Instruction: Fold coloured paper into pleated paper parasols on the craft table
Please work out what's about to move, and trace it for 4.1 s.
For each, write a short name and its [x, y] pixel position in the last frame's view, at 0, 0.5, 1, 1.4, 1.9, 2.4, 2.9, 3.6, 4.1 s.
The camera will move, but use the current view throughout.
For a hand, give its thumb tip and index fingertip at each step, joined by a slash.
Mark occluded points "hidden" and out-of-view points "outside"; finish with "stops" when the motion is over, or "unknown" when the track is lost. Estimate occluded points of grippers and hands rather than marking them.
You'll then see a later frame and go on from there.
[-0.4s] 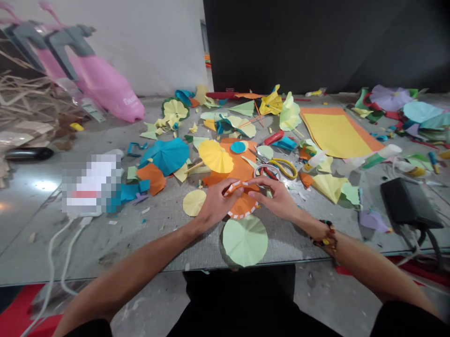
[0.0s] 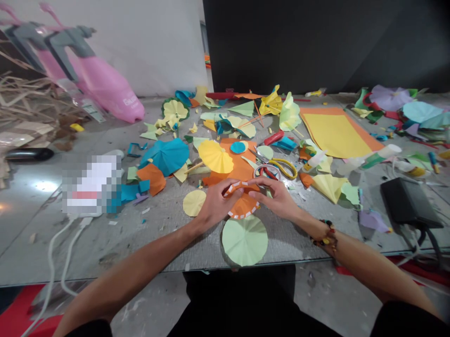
orange pleated paper circle with white tabs: [242, 201] [240, 203] [239, 200] [239, 195] [239, 199] [239, 199] [240, 200] [238, 207] [233, 205]
light green pleated paper circle: [245, 241] [245, 241] [244, 239] [242, 230] [246, 237] [246, 240] [246, 240] [243, 247] [243, 251]
thin white tape roll: [267, 173] [267, 173] [267, 173] [267, 173] [266, 174] [260, 174] [253, 182] [256, 184] hidden
left hand: [243, 189]/[244, 186] [243, 186]/[242, 187] [241, 186]/[240, 187] [237, 181]/[238, 180] [238, 184]/[238, 185] [238, 186]/[242, 181] [246, 193]/[245, 190] [243, 197]/[247, 195] [250, 218]/[258, 219]
right hand: [249, 193]/[245, 185] [248, 195]/[243, 185] [248, 197]/[242, 186] [251, 193]/[249, 179] [260, 185]/[255, 178] [260, 184]/[254, 181] [256, 192]/[249, 190] [257, 192]/[250, 193] [281, 170]/[275, 168]

